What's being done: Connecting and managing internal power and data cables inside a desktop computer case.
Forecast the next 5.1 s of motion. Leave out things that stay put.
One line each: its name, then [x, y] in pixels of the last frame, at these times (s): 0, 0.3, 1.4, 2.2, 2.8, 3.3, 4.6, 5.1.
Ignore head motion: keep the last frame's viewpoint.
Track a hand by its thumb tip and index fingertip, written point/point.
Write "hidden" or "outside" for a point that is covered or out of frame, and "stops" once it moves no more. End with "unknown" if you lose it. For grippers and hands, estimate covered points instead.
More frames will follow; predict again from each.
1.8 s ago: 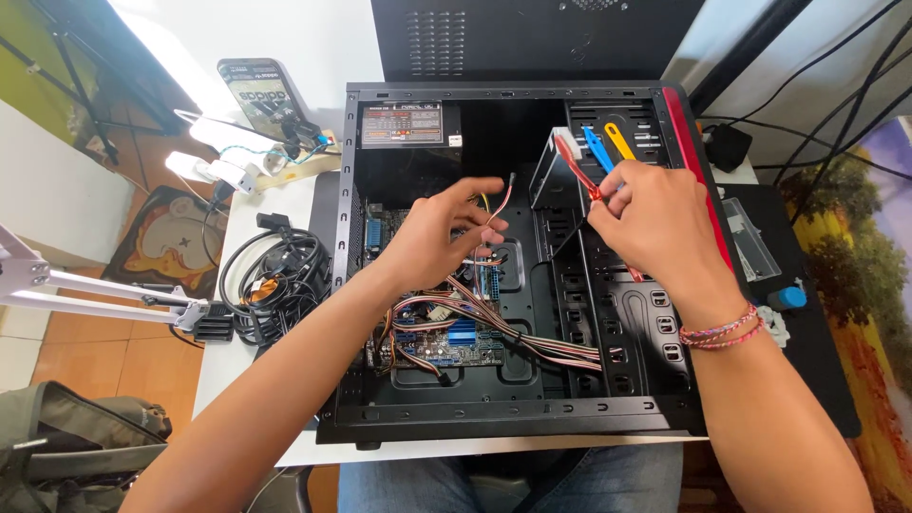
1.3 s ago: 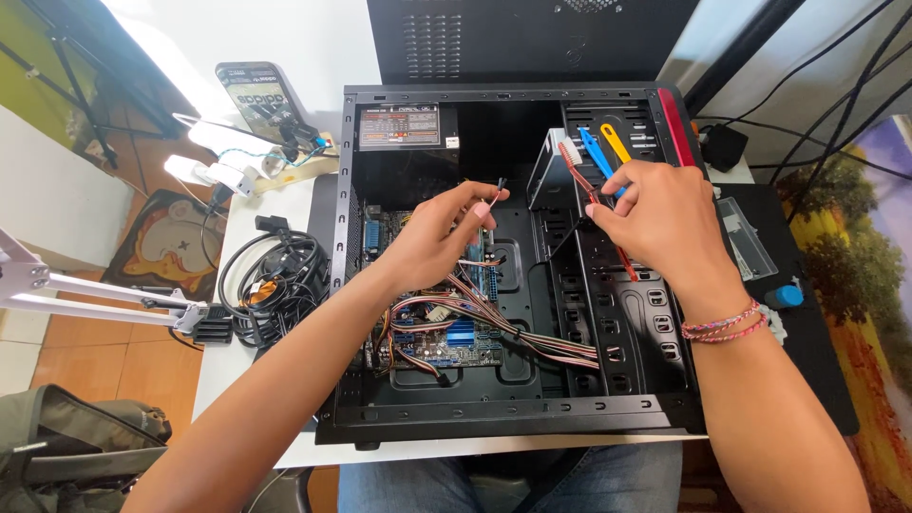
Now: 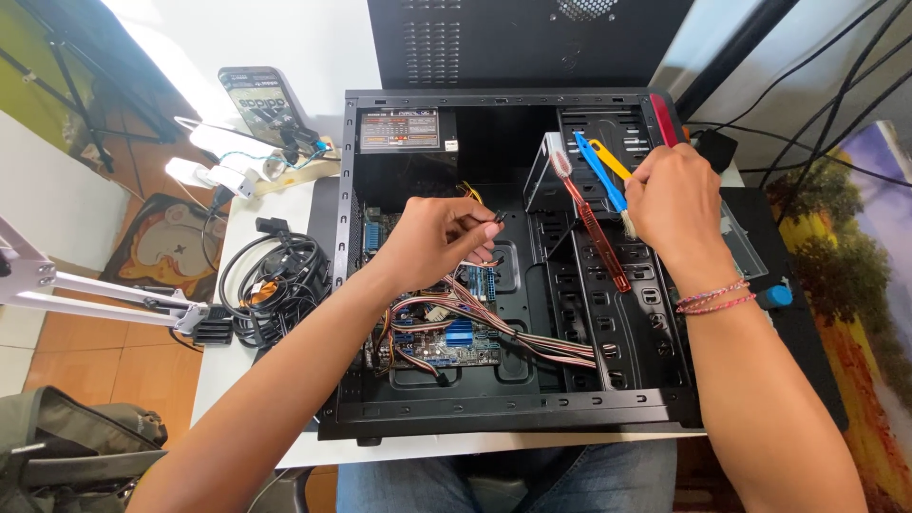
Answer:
yellow-handled brush: [611, 161] [628, 123] [549, 218] [546, 219] [555, 174] [534, 204] [548, 203] [546, 205]
right hand: [631, 178]/[641, 177] [605, 149]/[626, 139] [521, 221]/[506, 209] [517, 224]/[501, 211] [533, 186]/[521, 196] [508, 219]/[514, 218] [516, 210]/[503, 193] [517, 203]/[505, 195]

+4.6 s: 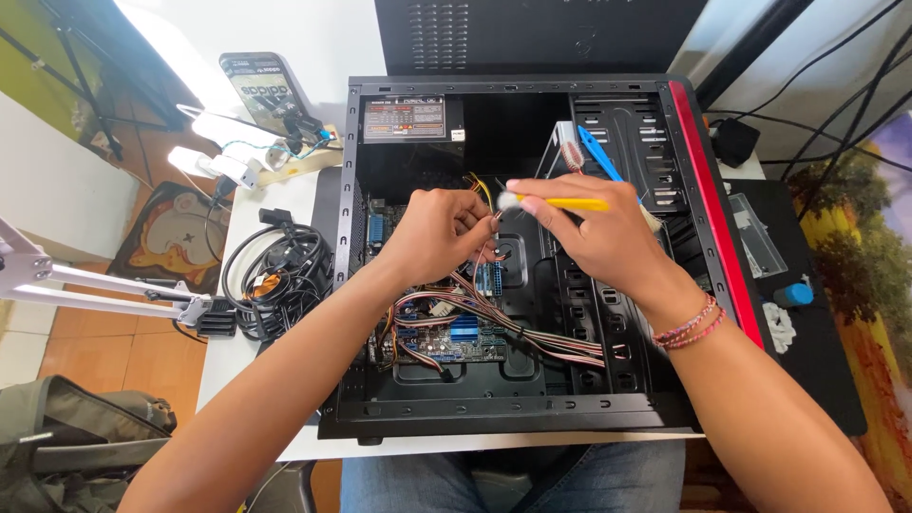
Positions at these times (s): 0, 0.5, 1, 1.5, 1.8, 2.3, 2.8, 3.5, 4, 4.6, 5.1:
yellow-handled brush: [559, 202] [556, 205] [562, 204] [567, 198] [601, 164] [559, 193] [556, 196] [558, 182] [569, 206] [559, 219] [568, 222]
thin red and white connector wires: [484, 242] [484, 243] [486, 243] [489, 244] [493, 242] [512, 226] [503, 246] [491, 252] stops
right hand: [525, 209]/[512, 191] [526, 202]/[514, 192] [530, 200]/[515, 192] [542, 194]/[526, 193] [570, 165]/[553, 196] [528, 205]/[535, 236] [528, 212]/[534, 224] [542, 199]/[544, 220] [537, 206]/[527, 207] [524, 223]/[518, 207] [526, 226]/[513, 209]

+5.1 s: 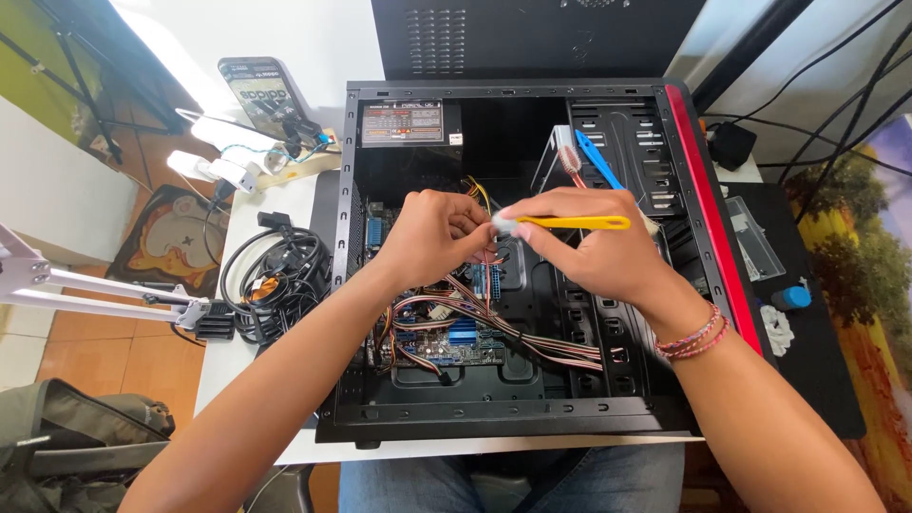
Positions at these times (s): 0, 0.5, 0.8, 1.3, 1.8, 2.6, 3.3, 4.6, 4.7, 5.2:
yellow-handled brush: [561, 222] [566, 216] [569, 212] [568, 209] [562, 214] [564, 212] [545, 188] [581, 175] [587, 170] [572, 178]
right hand: [520, 226]/[507, 209] [523, 224]/[511, 210] [524, 222]/[517, 206] [518, 219]/[523, 208] [516, 219]/[517, 211] [518, 222]/[516, 214] [539, 189]/[527, 196] [547, 182]/[537, 198] [564, 166]/[539, 190] [537, 189]/[534, 188]

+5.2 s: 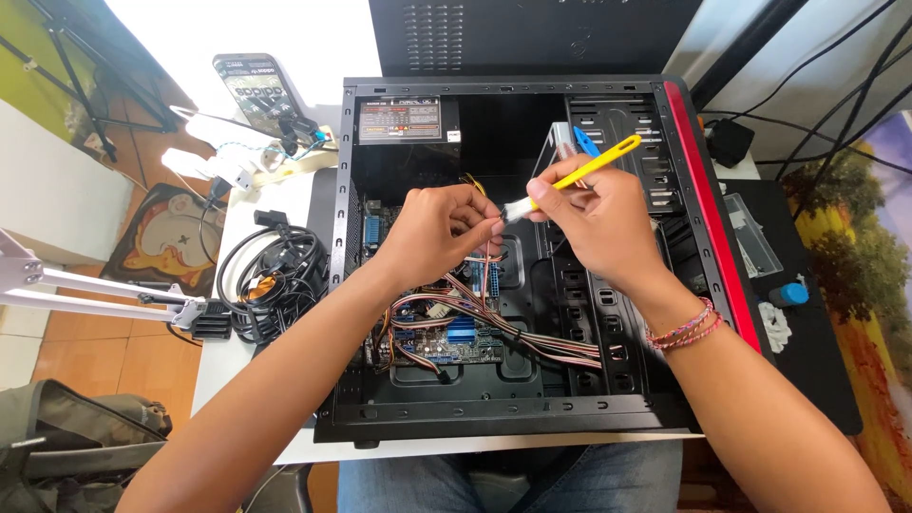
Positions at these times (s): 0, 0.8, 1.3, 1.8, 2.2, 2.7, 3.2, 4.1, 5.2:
yellow-handled brush: [574, 175] [589, 170] [585, 172] [567, 184] [576, 179] [570, 184] [575, 188] [564, 190] [569, 197]
right hand: [539, 186]/[536, 186] [542, 181]/[540, 177] [542, 184]/[539, 180] [531, 192]/[530, 187] [536, 190]/[532, 185] [532, 198]/[530, 191] stops

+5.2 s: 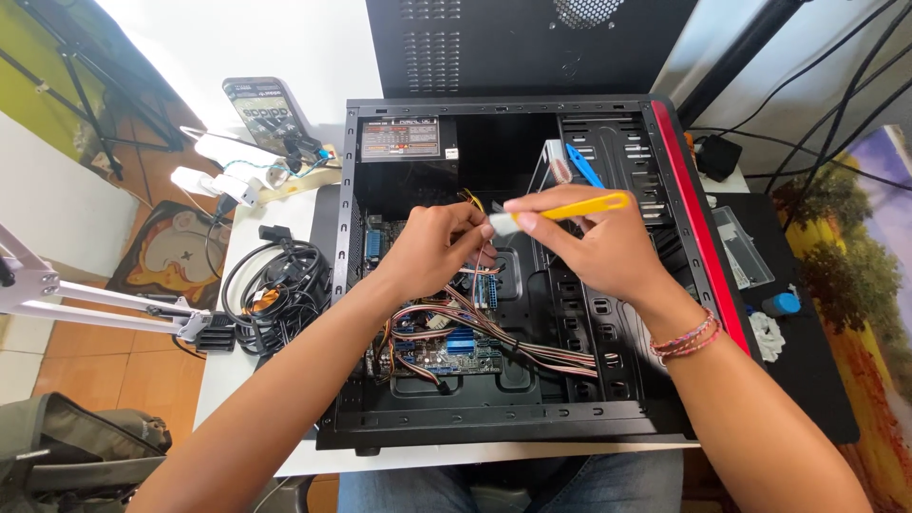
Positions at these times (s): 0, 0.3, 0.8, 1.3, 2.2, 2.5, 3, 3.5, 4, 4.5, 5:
yellow-handled brush: [561, 211] [556, 211] [546, 211] [545, 218] [546, 226] [544, 223] [543, 228] [549, 218] [571, 186] [564, 204] [561, 193]
left hand: [488, 227]/[488, 235] [487, 228]/[487, 236] [494, 236]/[493, 244] [499, 241]/[497, 242] [495, 240]/[492, 243] [496, 245]/[490, 246] [496, 252]/[491, 252] [496, 245]/[489, 243] [494, 240]/[491, 241] [491, 235]/[487, 243] [493, 233]/[490, 239]
right hand: [524, 216]/[517, 200] [524, 212]/[515, 205] [526, 209]/[511, 207] [514, 241]/[519, 231] [515, 240]/[520, 227] [513, 241]/[517, 228] [511, 247]/[512, 233] [511, 247]/[512, 230] [534, 196]/[518, 206] [532, 207]/[517, 207] [546, 188]/[522, 198]

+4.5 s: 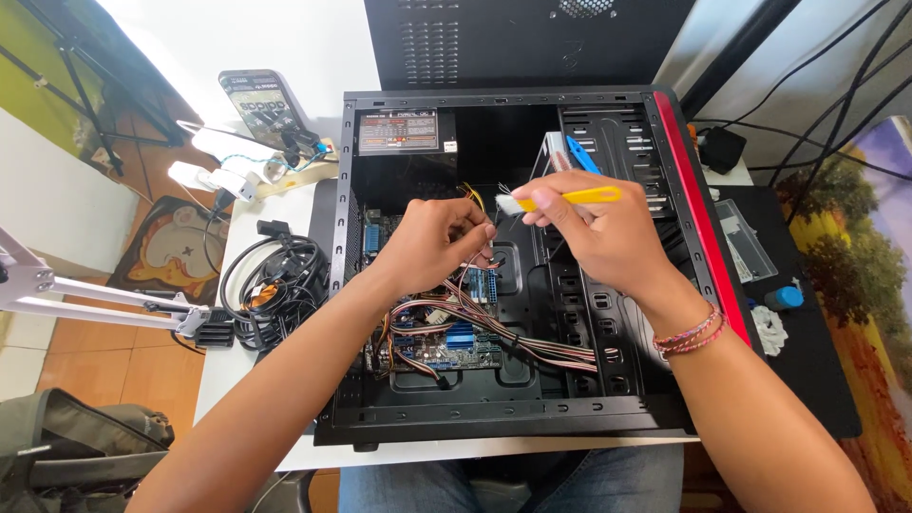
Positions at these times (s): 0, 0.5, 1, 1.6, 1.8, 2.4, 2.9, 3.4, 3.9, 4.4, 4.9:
yellow-handled brush: [564, 198] [561, 187] [565, 190] [564, 192] [574, 181] [583, 178] [549, 202] [560, 216] [553, 224] [550, 228] [532, 266]
thin red and white connector wires: [476, 252] [476, 252] [474, 253] [478, 251] [479, 252] [480, 249] [484, 251] [510, 263] [510, 257] [504, 256] [481, 274]
left hand: [491, 229]/[486, 238] [493, 227]/[489, 234] [492, 227]/[486, 236] [494, 236]/[488, 233] [494, 237]/[487, 235] [494, 233]/[487, 231] [498, 229]/[488, 228] [457, 274]/[448, 258] [456, 301]/[448, 286] [483, 270]/[481, 257] [484, 271]/[490, 259]
right hand: [532, 201]/[517, 201] [546, 182]/[522, 192] [551, 179]/[525, 190] [550, 183]/[527, 202] [554, 172]/[529, 194] [562, 175]/[538, 206] [512, 219]/[510, 222] [543, 236]/[554, 229] [543, 241]/[547, 234] [544, 249]/[540, 244] [529, 288]/[519, 284]

